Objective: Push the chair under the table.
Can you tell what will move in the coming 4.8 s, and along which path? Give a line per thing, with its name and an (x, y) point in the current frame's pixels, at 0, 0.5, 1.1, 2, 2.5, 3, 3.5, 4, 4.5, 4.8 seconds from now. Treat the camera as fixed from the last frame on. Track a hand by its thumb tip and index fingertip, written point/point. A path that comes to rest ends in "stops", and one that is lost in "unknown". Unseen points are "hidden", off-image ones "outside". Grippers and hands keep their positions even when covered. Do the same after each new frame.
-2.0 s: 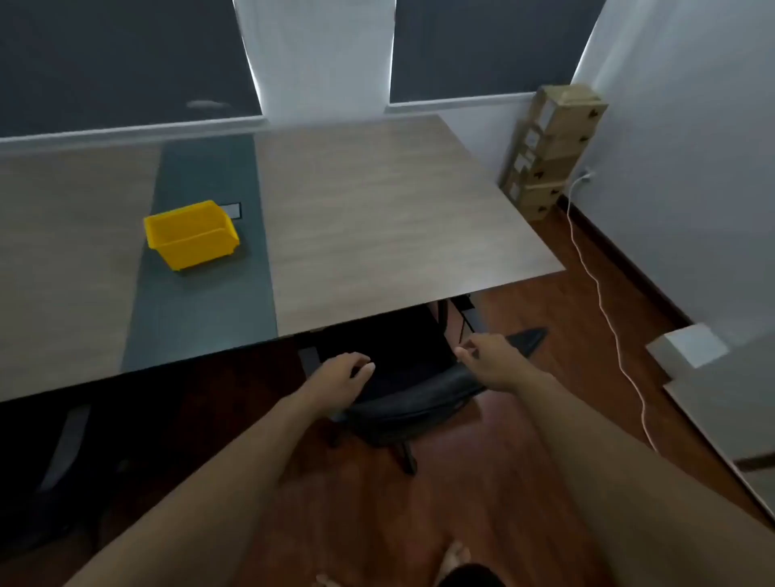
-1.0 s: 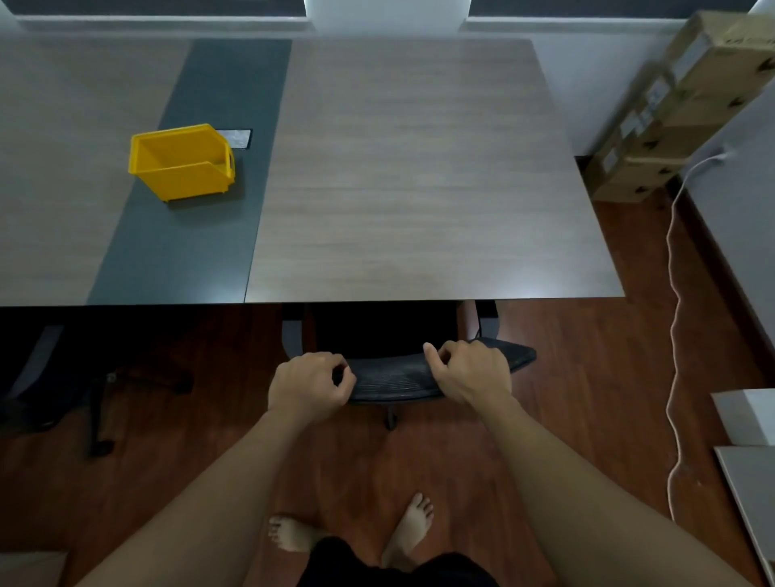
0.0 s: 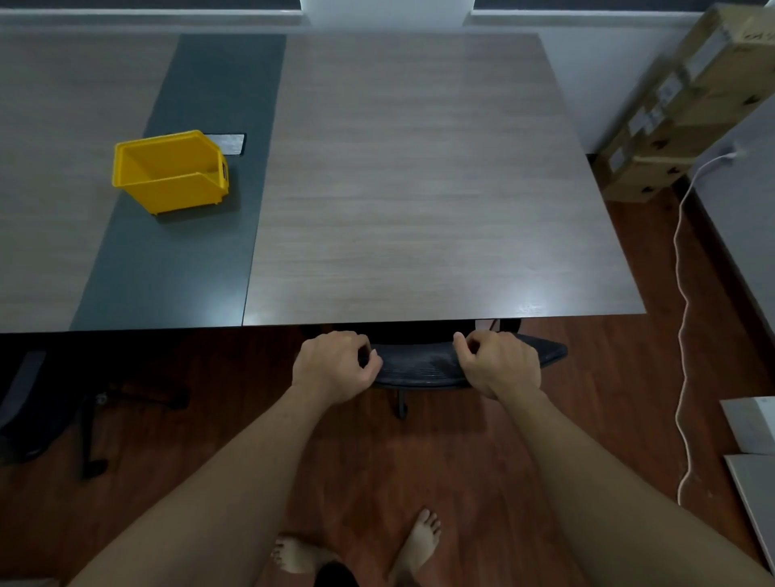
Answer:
black wheeled office chair: (418, 363) (398, 361) stops
black wheeled office chair: (36, 409) (36, 409) (36, 409) (36, 409) outside outside outside outside outside outside
left hand: (375, 351)/(361, 358) (253, 369)/(253, 362) outside outside outside outside outside outside outside outside
right hand: (458, 333)/(469, 354) (335, 337)/(363, 357) outside/(49, 413) outside outside outside outside outside outside outside

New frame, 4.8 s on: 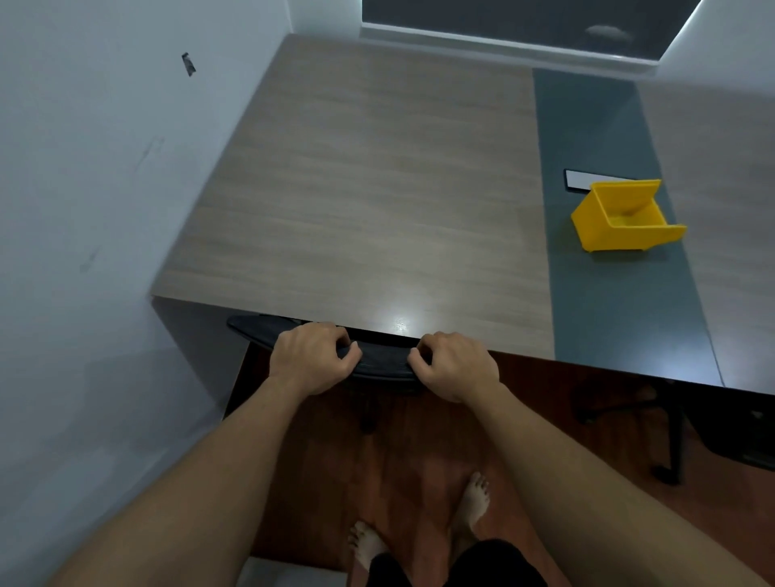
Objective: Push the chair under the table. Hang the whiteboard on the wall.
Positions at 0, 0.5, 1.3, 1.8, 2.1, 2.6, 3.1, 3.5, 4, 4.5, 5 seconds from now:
black wheeled office chair: (381, 361) (420, 366) stops
long wooden table with grey stripe: (608, 215) (608, 215) (608, 215) (608, 215) (611, 223) (610, 226) (614, 222) (612, 216) (615, 210) (613, 213) (615, 198)
left hand: (356, 342)/(342, 348) (410, 341)/(396, 321) (658, 355)/(627, 334) (638, 332)/(612, 304) (616, 340)/(603, 307) (612, 343)/(600, 310) (605, 340)/(598, 308) (600, 330)/(594, 299) (603, 322)/(596, 290) (603, 318)/(597, 287) (600, 315)/(595, 284)
right hand: (413, 347)/(429, 360) (480, 348)/(491, 333) (757, 356)/(742, 346) (684, 338)/(681, 325) (655, 339)/(673, 315) (653, 343)/(670, 320) (653, 341)/(669, 319) (648, 331)/(663, 310) (648, 321)/(663, 300) (649, 320)/(668, 296) (648, 318)/(670, 292)

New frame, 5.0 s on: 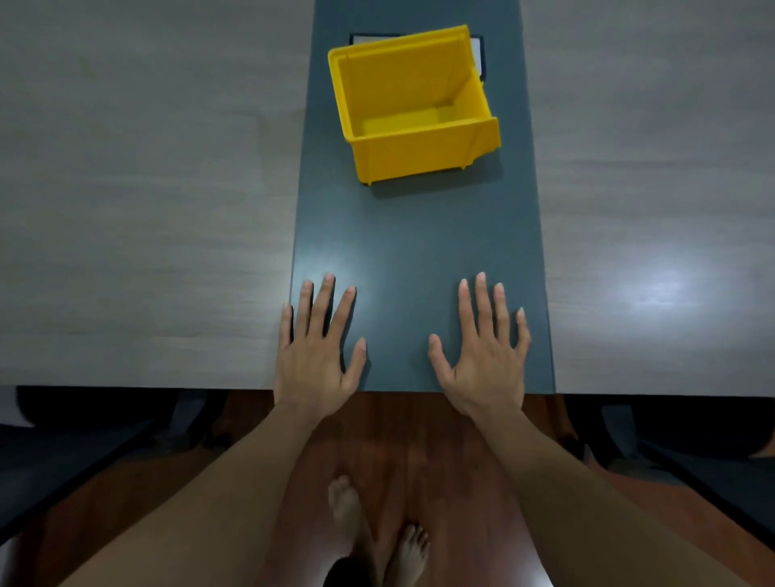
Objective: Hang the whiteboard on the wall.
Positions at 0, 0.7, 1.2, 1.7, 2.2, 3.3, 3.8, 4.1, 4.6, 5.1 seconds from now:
left hand: (359, 340)/(344, 289) (338, 317)/(332, 273) (267, 309)/(243, 261) outside/(1, 574) outside unknown
right hand: (439, 336)/(476, 285) (442, 321)/(469, 275) (421, 289)/(428, 249) (268, 406)/(264, 345) outside unknown

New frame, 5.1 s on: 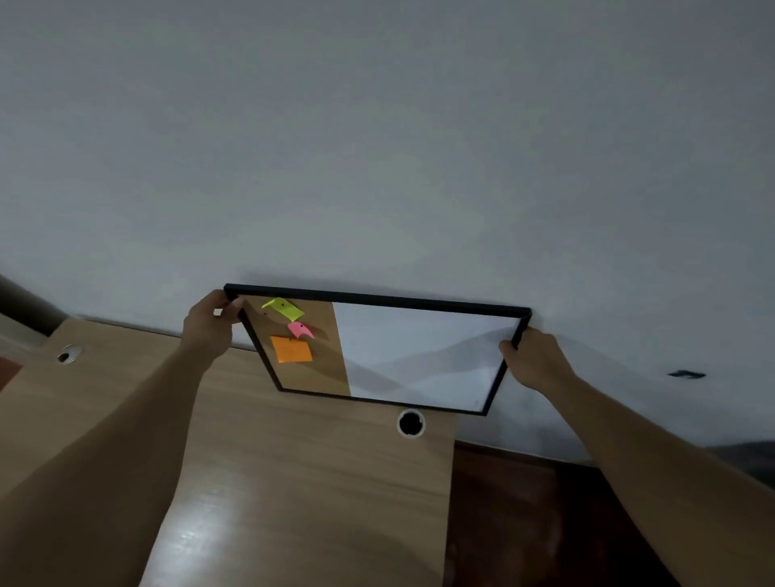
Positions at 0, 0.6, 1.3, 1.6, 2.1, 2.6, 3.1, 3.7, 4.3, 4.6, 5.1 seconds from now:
black-framed whiteboard with cork panel: (378, 351) (559, 381) outside outside outside outside outside outside outside outside outside
left hand: (236, 299)/(238, 306) (417, 327)/(413, 327) (745, 387)/(741, 390) (740, 384)/(729, 384) (711, 359)/(672, 350) (766, 367)/(707, 362) outside outside outside outside outside
right hand: (507, 340)/(516, 358) (771, 389)/(763, 393) outside outside outside outside outside outside outside outside outside

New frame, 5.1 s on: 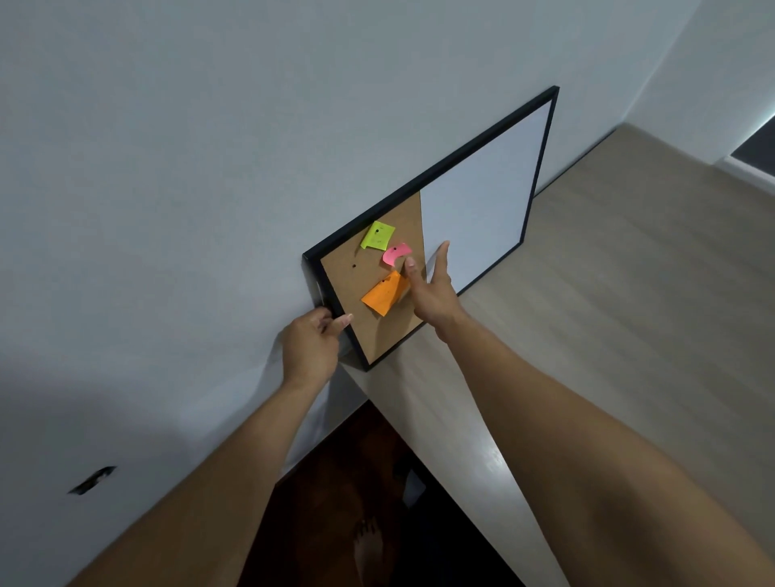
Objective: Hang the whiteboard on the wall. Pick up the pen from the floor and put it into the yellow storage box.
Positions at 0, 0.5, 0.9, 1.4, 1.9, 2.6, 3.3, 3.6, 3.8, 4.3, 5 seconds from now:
black-framed whiteboard with cork panel: (441, 234) (441, 236) (431, 247) (431, 247) (431, 247) hidden hidden hidden hidden hidden hidden
left hand: (347, 319)/(333, 339) (348, 327)/(334, 322) (385, 358)/(374, 369) (515, 439)/(498, 430) outside unknown
right hand: (401, 252)/(449, 235) (422, 269)/(449, 266) (464, 308)/(485, 305) (619, 467)/(623, 462) outside unknown

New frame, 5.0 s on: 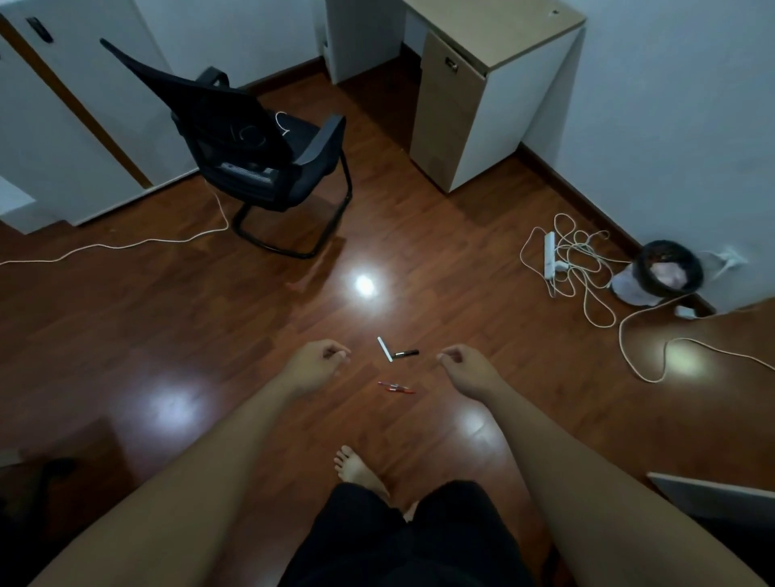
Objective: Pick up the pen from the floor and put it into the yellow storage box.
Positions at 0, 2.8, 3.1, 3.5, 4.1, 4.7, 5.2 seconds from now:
black marker: (406, 353) (410, 272) (368, 278) (272, 371) outside outside outside
slim red and white pen: (395, 387) (406, 309) (356, 325) (245, 435) outside outside outside
left hand: (340, 355)/(346, 357) (395, 331)/(393, 325) (356, 360)/(354, 356) (269, 471)/(266, 471) outside outside outside
right hand: (440, 357)/(442, 360) (420, 279)/(418, 270) (378, 289)/(375, 279) (287, 380)/(282, 369) outside outside outside

